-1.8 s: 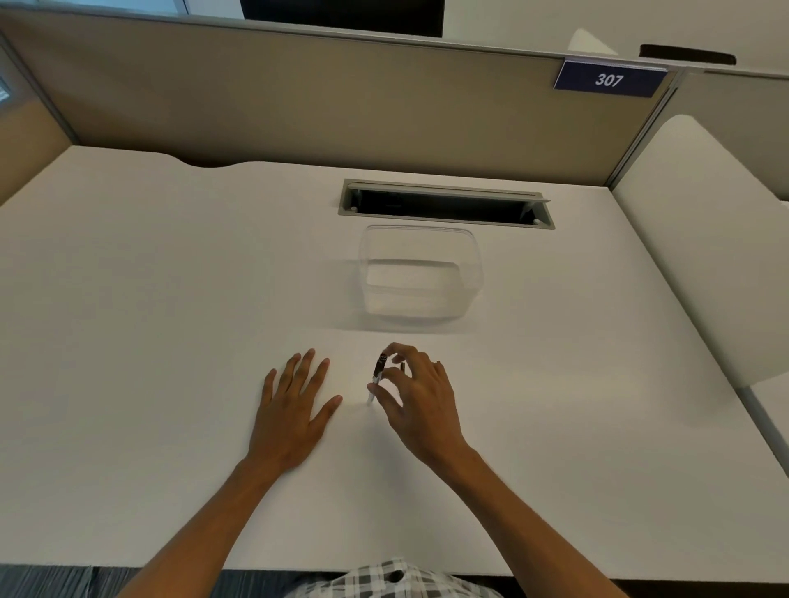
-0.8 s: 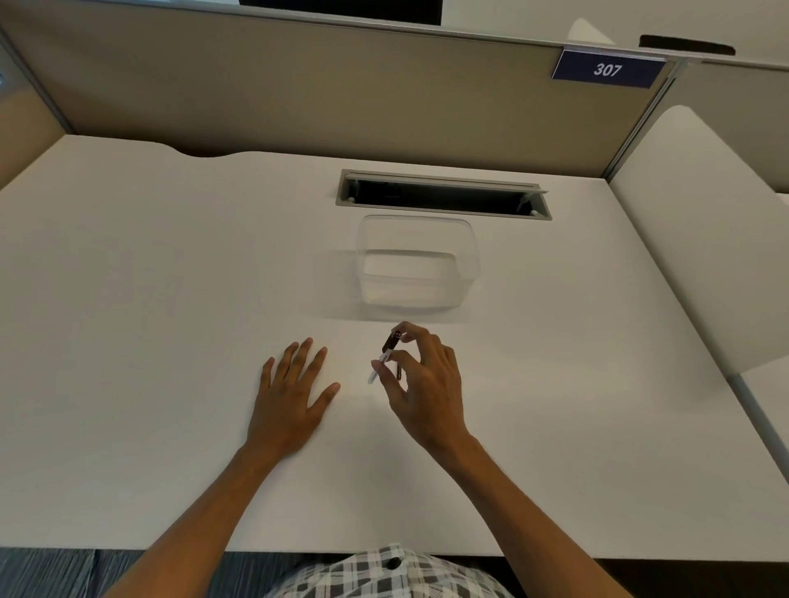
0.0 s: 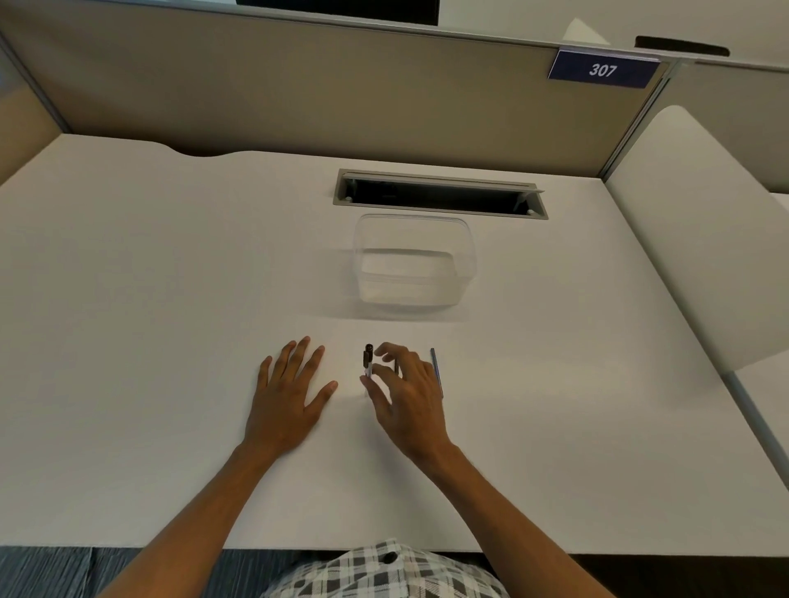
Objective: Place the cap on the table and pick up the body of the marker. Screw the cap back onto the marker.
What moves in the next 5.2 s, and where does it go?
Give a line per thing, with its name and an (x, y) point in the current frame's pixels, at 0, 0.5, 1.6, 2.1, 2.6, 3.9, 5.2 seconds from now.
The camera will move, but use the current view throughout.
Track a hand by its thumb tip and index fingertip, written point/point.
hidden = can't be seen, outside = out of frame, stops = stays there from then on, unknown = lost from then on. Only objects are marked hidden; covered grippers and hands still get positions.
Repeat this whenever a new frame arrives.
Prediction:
white marker with black cap: (369, 367) (379, 350) (398, 334) (427, 342) (405, 354) (345, 367) (338, 344)
blue ink refill: hidden hidden (366, 390) (386, 397) (386, 397) (386, 397) (410, 270)
left hand: (332, 381)/(318, 346) (331, 381)/(318, 347) (330, 382)/(318, 346) (331, 384)/(319, 349) (373, 355)/(370, 330) (342, 373)/(343, 372) (324, 347)/(327, 351)
right hand: (366, 378)/(371, 372) (371, 360)/(378, 356) (388, 343)/(397, 347) (412, 349)/(418, 353) (402, 360)/(398, 363) (419, 350)/(403, 343) (413, 271)/(416, 269)

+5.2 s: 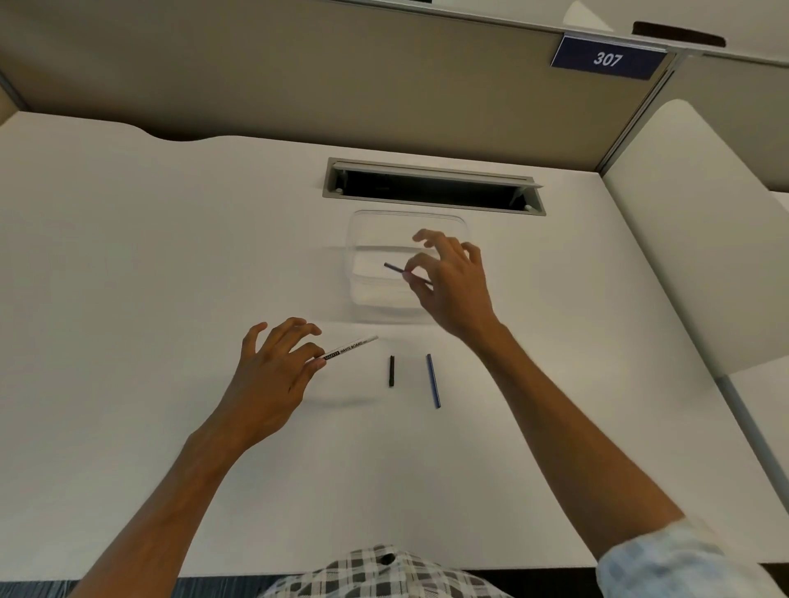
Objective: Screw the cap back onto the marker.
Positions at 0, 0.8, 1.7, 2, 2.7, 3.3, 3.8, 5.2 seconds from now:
white marker with black cap: (330, 355) (339, 356) (353, 388) (351, 390) (359, 385) (373, 402) (376, 402) (351, 392)
blue ink refill: (407, 274) (423, 256) stops
blue ink refill: (434, 381) (434, 381) (442, 377) (444, 377) (458, 381) (456, 402) (446, 398) hidden
small black end cap: (392, 371) (392, 371) (392, 371) (392, 371) (392, 371) (392, 371) (392, 371) (402, 352)
left hand: (316, 360)/(319, 362) (325, 361)/(328, 361) (345, 399)/(342, 392) (342, 402)/(339, 395) (346, 393)/(347, 391) (360, 411)/(359, 409) (362, 412)/(361, 412) (336, 403)/(337, 402)
right hand: (410, 276)/(413, 273) (438, 297)/(440, 292) (440, 383)/(442, 382) (446, 381)/(443, 381) (462, 376)/(457, 373) (448, 387)/(446, 380) (439, 381)/(441, 378) (410, 360)/(407, 361)

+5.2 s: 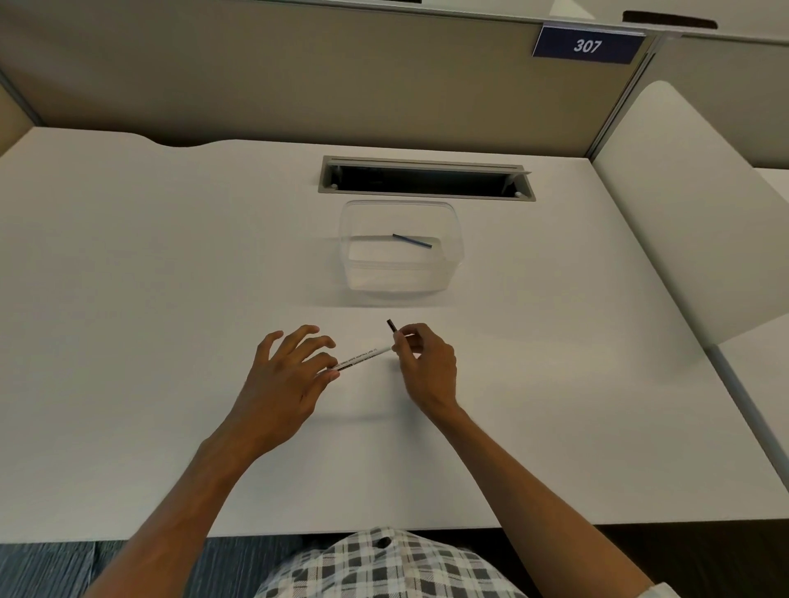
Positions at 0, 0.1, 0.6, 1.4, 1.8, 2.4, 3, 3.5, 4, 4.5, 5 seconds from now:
white marker with black cap: (344, 364) (339, 360) (347, 353) (356, 351) (357, 351) (358, 356) (363, 353) (369, 351) (372, 346) (373, 338) (372, 336)
small black end cap: (393, 328) (396, 330) (410, 332) (421, 335) (423, 334) (422, 343) (425, 343) (429, 340) stops
left hand: (330, 373)/(332, 374) (328, 370)/(330, 370) (333, 360)/(337, 360) (342, 354)/(347, 358) (342, 357)/(346, 360) (344, 362)/(345, 362) (353, 361)/(350, 358) (360, 359)/(359, 356) (360, 354)/(361, 354) (357, 342)/(359, 344) (356, 342)/(357, 339)
right hand: (401, 336)/(399, 338) (406, 335)/(401, 335) (422, 333)/(417, 331) (433, 336)/(430, 331) (436, 333)/(433, 330) (434, 340)/(422, 335) (428, 340)/(428, 337) (435, 331)/(431, 341) (438, 325)/(434, 339) (441, 329)/(434, 345) (447, 319)/(438, 342)

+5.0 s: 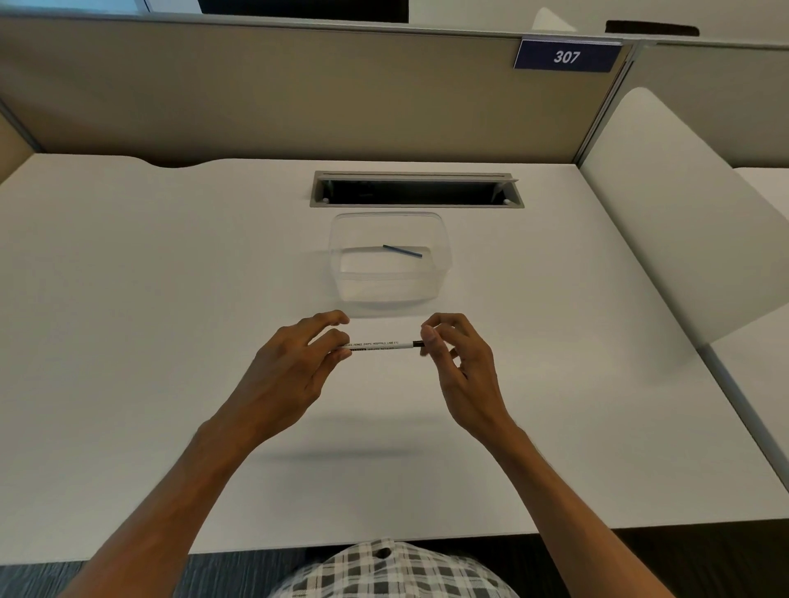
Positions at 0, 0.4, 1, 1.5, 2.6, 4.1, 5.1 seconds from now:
white marker with black cap: (359, 346) (359, 344) (360, 341) (367, 332) (369, 322) (369, 320) (361, 322)
small black end cap: (418, 344) (417, 341) (415, 337) (421, 331) (422, 320) hidden hidden
left hand: (342, 352)/(344, 349) (342, 351)/(342, 350) (344, 346)/(344, 346) (348, 338)/(348, 334) (354, 325)/(352, 328) (360, 318)/(344, 321) (356, 323)/(338, 326)
right hand: (430, 327)/(423, 350) (429, 338)/(421, 344) (420, 333)/(418, 341) (427, 315)/(424, 354) (427, 308)/(422, 329) (428, 300)/(420, 322) (418, 302)/(412, 331)

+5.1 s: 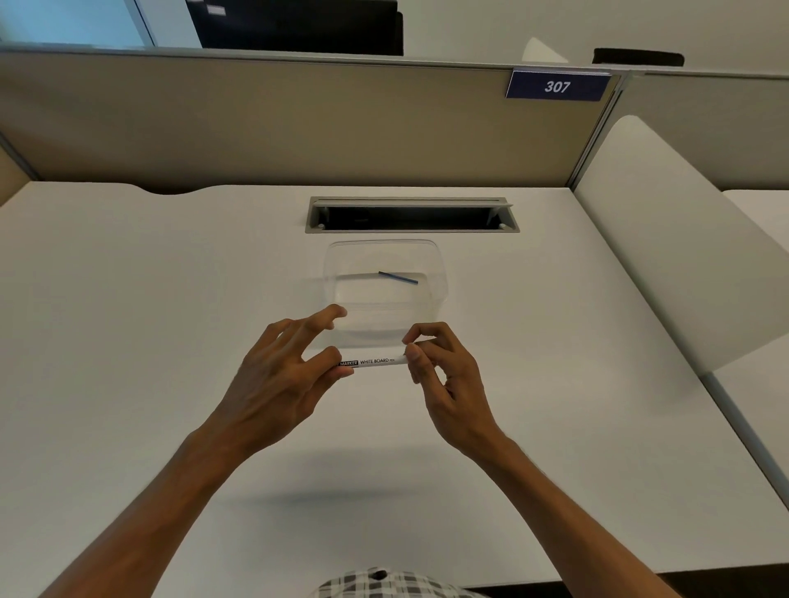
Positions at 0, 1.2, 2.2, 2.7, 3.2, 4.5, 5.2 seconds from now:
white marker with black cap: (354, 363) (359, 358) (364, 349) (376, 352) (406, 351) hidden (410, 365)
small black end cap: hidden hidden (418, 329) (411, 313) (429, 300) hidden (433, 336)
left hand: (348, 364)/(330, 366) (349, 360)/(336, 365) (356, 359)/(347, 359) (373, 368)/(365, 362) (347, 389)/(334, 373) (317, 405)/(301, 370) (317, 405)/(301, 370)
right hand: (413, 342)/(406, 373) (417, 348)/(414, 354) (405, 332)/(395, 333) (393, 319)/(380, 314) (418, 308)/(399, 302) (416, 344)/(419, 367) (422, 333)/(407, 339)

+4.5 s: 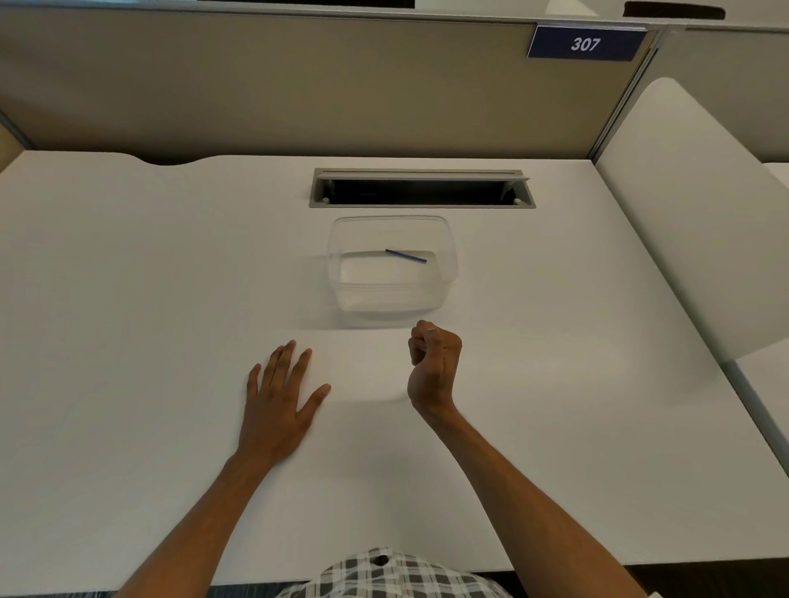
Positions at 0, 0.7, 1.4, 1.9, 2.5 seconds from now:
white marker with black cap: hidden (417, 350) (413, 362) (395, 379) (388, 388)
small black end cap: hidden (442, 320) (441, 388) (416, 412) (390, 438)
right hand: (424, 330)/(427, 353) (430, 318)/(415, 323) (421, 376)/(428, 372) (404, 405)/(411, 409) (385, 395)/(398, 412)

